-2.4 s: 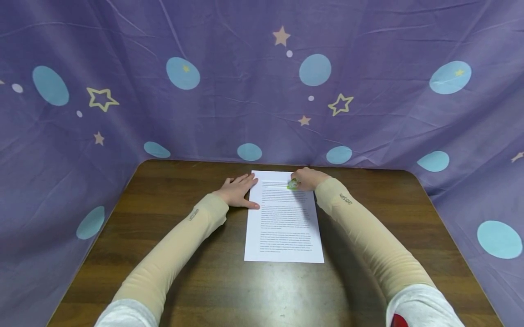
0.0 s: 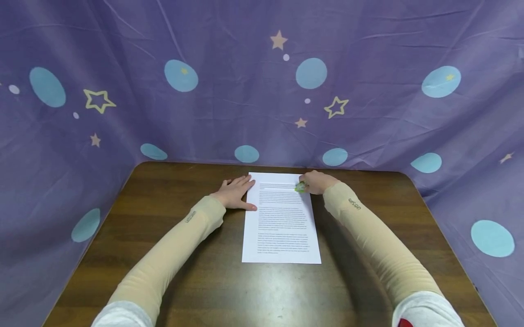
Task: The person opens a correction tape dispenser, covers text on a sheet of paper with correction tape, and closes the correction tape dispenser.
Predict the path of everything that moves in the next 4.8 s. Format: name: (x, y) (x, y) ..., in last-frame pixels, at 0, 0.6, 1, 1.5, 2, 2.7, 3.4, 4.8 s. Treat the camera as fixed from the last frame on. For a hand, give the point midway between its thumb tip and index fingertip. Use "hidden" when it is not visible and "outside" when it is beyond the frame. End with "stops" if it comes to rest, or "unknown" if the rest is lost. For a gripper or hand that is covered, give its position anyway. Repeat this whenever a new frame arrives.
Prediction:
green correction tape dispenser: (300, 187) (300, 184) (299, 187) (289, 191) (279, 189) (274, 187) (274, 188) (286, 188)
right hand: (297, 189) (296, 186) (294, 190) (285, 194) (276, 192) (270, 191) (270, 190) (282, 190)

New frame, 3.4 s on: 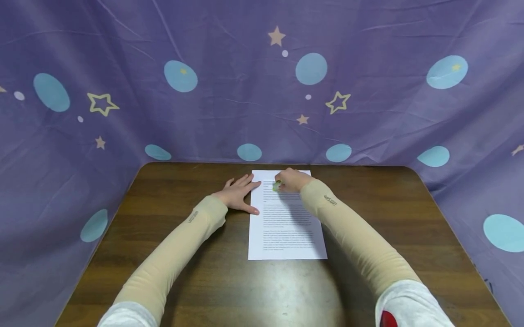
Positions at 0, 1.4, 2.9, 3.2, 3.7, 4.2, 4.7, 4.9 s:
green correction tape dispenser: (277, 186) (289, 186) (298, 186) (300, 186) (305, 186) (308, 185) stops
right hand: (273, 189) (285, 188) (295, 188) (297, 189) (302, 189) (304, 189) (308, 189) (309, 190)

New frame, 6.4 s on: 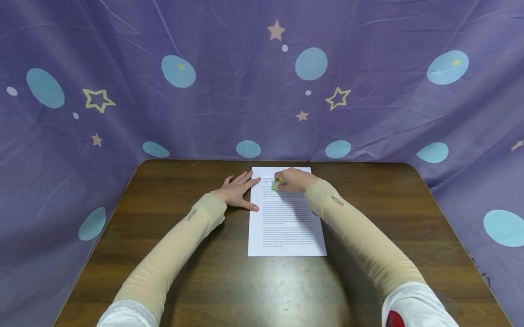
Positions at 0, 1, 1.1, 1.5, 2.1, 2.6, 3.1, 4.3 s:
green correction tape dispenser: (276, 184) (270, 186) (270, 186) (268, 187) (272, 187) (276, 186) (279, 186) (287, 185)
right hand: (272, 187) (267, 189) (267, 188) (265, 184) (269, 186) (274, 186) (279, 186) (287, 186)

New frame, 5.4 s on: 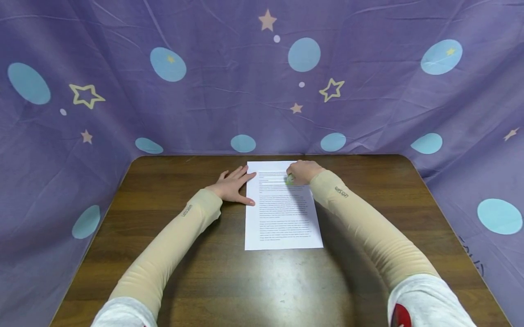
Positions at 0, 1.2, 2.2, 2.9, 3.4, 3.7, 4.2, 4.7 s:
green correction tape dispenser: (290, 180) hidden (304, 180) (306, 180) (289, 181) (280, 181) (268, 182) (264, 183)

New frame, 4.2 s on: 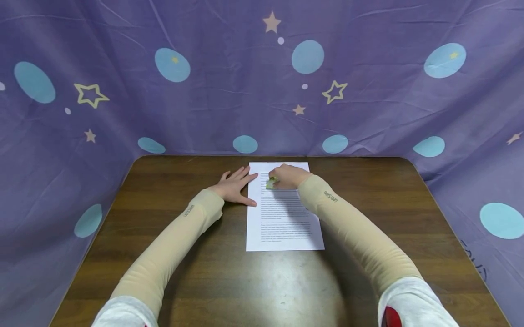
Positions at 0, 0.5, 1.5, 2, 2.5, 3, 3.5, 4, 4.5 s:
green correction tape dispenser: (270, 183) (266, 184) (264, 184) (267, 184) (271, 185) (275, 185) (280, 184) (283, 184) (287, 184)
right hand: (267, 184) (261, 184) (260, 184) (263, 185) (267, 185) (272, 186) (276, 186) (280, 187) (284, 186)

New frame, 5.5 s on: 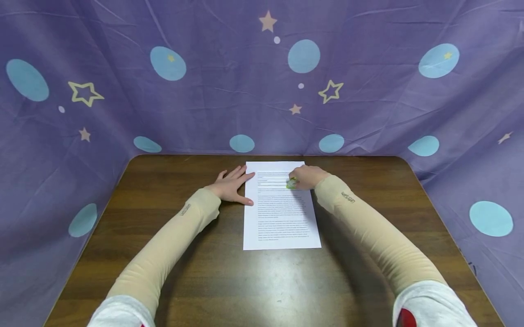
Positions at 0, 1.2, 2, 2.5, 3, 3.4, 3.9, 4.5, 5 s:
green correction tape dispenser: (292, 183) (303, 183) (307, 183) (301, 184) (286, 185) (278, 186) (273, 185) stops
right hand: (288, 185) (299, 186) (303, 185) (298, 187) (283, 188) (275, 189) (270, 189) stops

